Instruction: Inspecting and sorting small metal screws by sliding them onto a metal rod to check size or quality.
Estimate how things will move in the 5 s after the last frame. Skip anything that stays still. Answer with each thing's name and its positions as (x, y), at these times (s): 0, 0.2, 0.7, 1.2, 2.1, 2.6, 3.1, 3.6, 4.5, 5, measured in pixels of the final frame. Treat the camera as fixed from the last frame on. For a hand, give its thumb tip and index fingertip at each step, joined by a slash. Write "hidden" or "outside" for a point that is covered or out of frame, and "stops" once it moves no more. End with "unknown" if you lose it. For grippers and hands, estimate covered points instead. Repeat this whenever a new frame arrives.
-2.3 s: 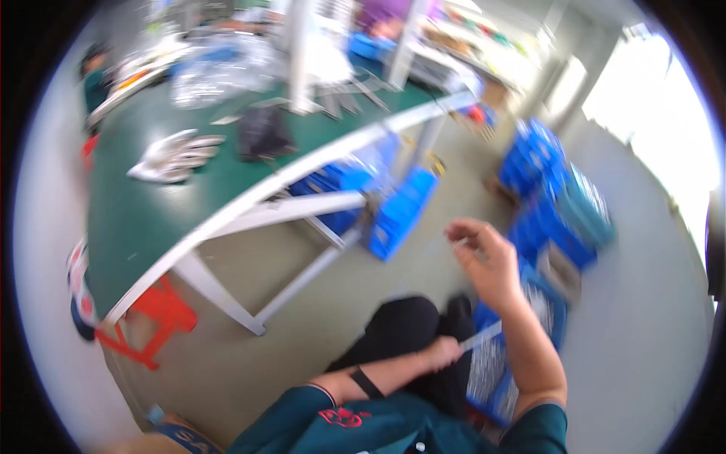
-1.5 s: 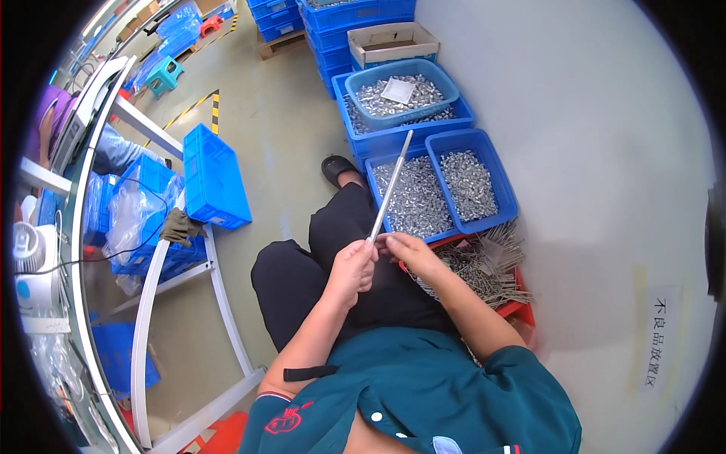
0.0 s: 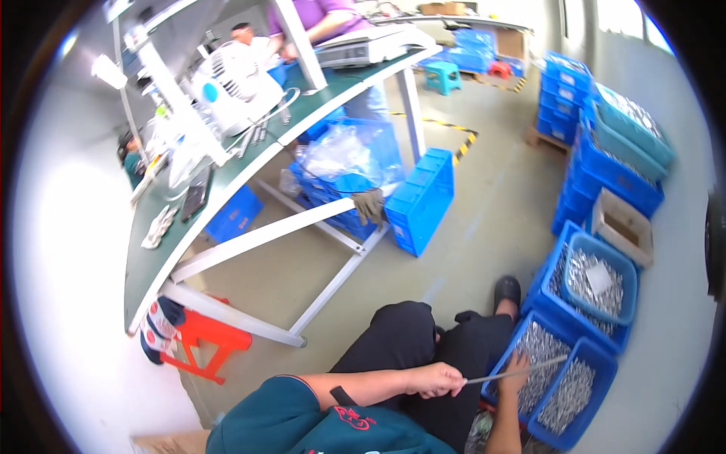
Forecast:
long thin metal rod: (510, 373) (517, 369) (522, 368) (519, 365) (518, 369) (529, 373) (523, 364) (528, 356) (537, 370) (538, 371)
handful of small silver metal parts: hidden hidden hidden hidden hidden (549, 383) (552, 377) (549, 381) (573, 379) (576, 380)
left hand: (466, 381)/(453, 394) (469, 379)/(458, 391) (476, 375)/(462, 388) (480, 375)/(467, 386) (480, 375)/(466, 386) (486, 378)/(471, 388) (483, 373)/(469, 383) (491, 363)/(474, 374) (498, 374)/(482, 382) (499, 374)/(485, 378)
right hand: (512, 364)/(519, 351) (516, 354)/(520, 347) (519, 368)/(524, 368) (552, 361)/(547, 364) (561, 366)/(567, 359) (546, 377)/(554, 371) (564, 363)/(559, 361) (566, 368)/(558, 368) (590, 362)/(580, 365) (593, 362)/(584, 369)

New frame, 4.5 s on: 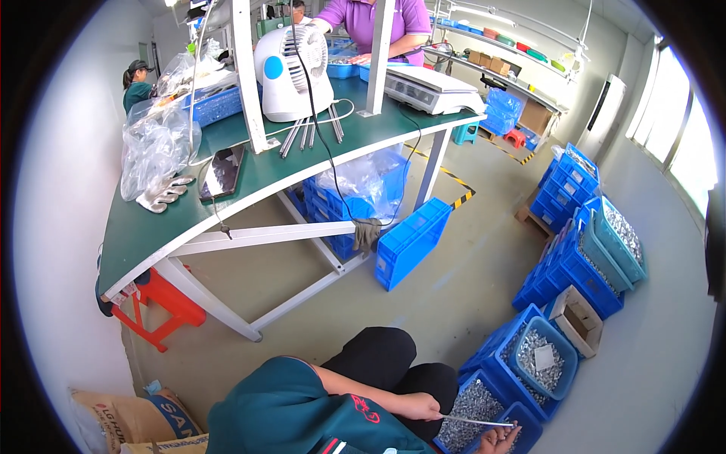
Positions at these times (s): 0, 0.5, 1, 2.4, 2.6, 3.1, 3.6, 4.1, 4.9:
long thin metal rod: (475, 421) (476, 422) (481, 421) (492, 400) (493, 403) (482, 395) (519, 414) (524, 407) (513, 411)
handful of small silver metal parts: (500, 435) (504, 436) (510, 436) (469, 426) (481, 429) (486, 426) (474, 433) (470, 435) (468, 443)
left hand: (442, 417)/(427, 420) (443, 417)/(430, 418) (448, 416)/(435, 417) (449, 401)/(437, 408) (448, 401)/(435, 407) (439, 397)/(427, 404) (482, 425)/(485, 420) (483, 422)/(481, 420) (475, 421)/(472, 419)
right hand: (518, 425)/(509, 425) (521, 425)/(512, 428) (529, 424)/(518, 427) (477, 411)/(473, 406) (493, 421)/(488, 411) (498, 421)/(493, 413) (491, 427)/(483, 423) (484, 428)/(480, 425) (480, 430)/(477, 425)

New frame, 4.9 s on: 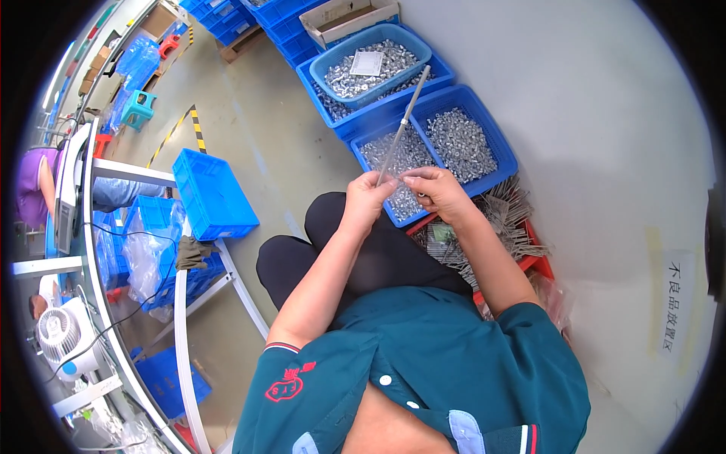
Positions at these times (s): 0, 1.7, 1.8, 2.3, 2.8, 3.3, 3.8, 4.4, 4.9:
long thin metal rod: (402, 128) (382, 172) (372, 187) (375, 185) (379, 172) (373, 153) (378, 162) (378, 178) (380, 180)
handful of small silver metal parts: (424, 196) (453, 170) (429, 148) (407, 145) (411, 159) (412, 172) hidden hidden hidden
left hand: (395, 182)/(393, 183) (360, 227)/(371, 239) (352, 238)/(364, 249) (357, 239)/(367, 248) (367, 218)/(374, 229) (369, 197)/(377, 211) (368, 207)/(374, 221) (371, 203)/(377, 215) (375, 204)/(379, 214)
right hand: (410, 178)/(404, 178) (449, 150)/(439, 154) (427, 125)/(416, 129) (400, 118)/(389, 121) (391, 149)/(387, 148) (412, 157)/(401, 154) (399, 141)/(402, 160) (421, 90)/(422, 110) (410, 93)/(414, 104)

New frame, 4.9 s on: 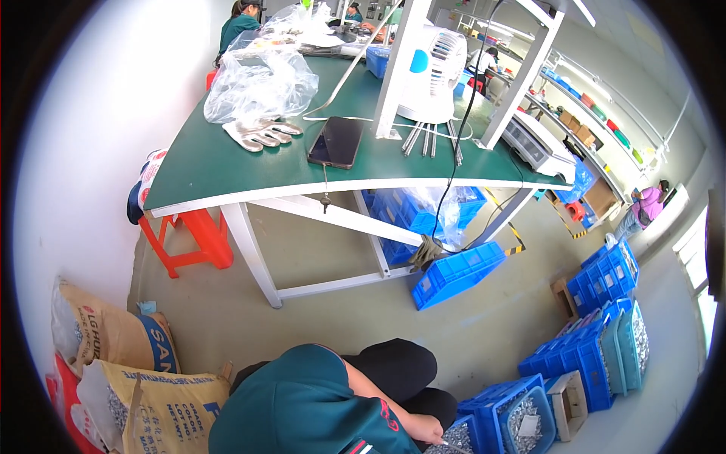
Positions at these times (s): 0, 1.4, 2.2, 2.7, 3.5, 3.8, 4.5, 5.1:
long thin metal rod: (458, 448) (477, 450) (464, 451) outside (462, 453) stops
left hand: (442, 444)/(429, 442) (449, 442)/(432, 444) (433, 439)/(418, 437) (429, 443)/(416, 440) (427, 438)/(414, 436) stops

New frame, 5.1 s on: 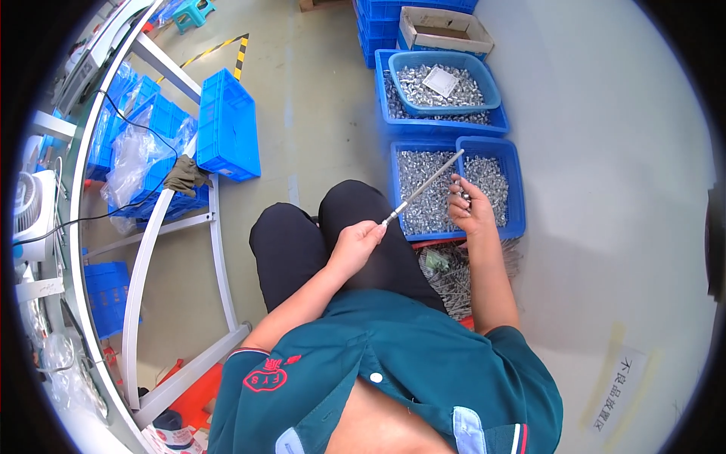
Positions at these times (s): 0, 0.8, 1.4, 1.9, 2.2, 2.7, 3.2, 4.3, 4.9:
long thin metal rod: (422, 188) (427, 198) (429, 196) (427, 201) (423, 190) (426, 194) (423, 195) (434, 170) (429, 183)
handful of small silver metal parts: (465, 197) (480, 185) (485, 183) (482, 184) (443, 209) (477, 185) (474, 180) (457, 183) (471, 185)
left hand: (382, 228)/(377, 243) (383, 233)/(378, 244) (383, 233)/(377, 245) (383, 234)/(378, 244) (383, 229)/(377, 243) (383, 232)/(378, 245) (390, 231)/(385, 237) (410, 201)/(406, 215) (400, 215)/(395, 226)
right hand: (464, 180)/(455, 179) (465, 166)/(459, 167) (486, 159)/(477, 161) (467, 165)/(465, 167) (437, 191)/(426, 193) (480, 163)/(471, 164) (477, 157)/(471, 155) (456, 165)/(454, 175) (476, 163)/(465, 171)

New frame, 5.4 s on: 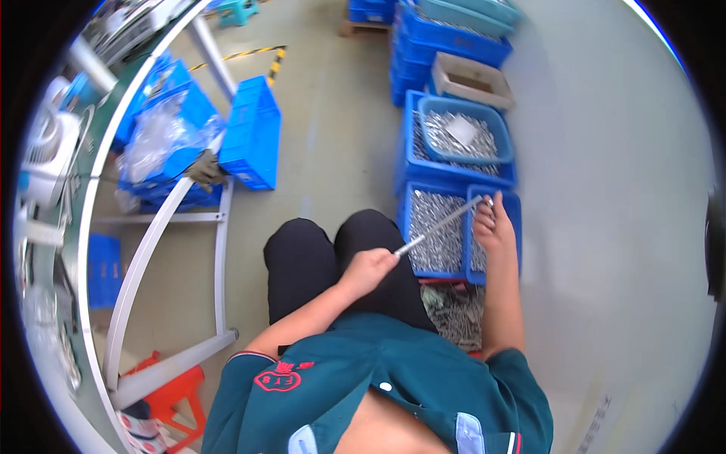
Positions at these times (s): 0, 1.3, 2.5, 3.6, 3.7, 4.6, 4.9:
long thin metal rod: (438, 226) (440, 235) (440, 234) (445, 227) (443, 228) (449, 241) (447, 236)
handful of small silver metal parts: (489, 213) (492, 225) (493, 221) (453, 252) (451, 255) (494, 230) (480, 239)
right hand: (500, 195)/(489, 201) (490, 199)/(482, 207) (497, 197)/(485, 198) (446, 228)/(438, 226) (445, 233)/(436, 232) (501, 210)/(493, 214) (471, 219)/(469, 220)

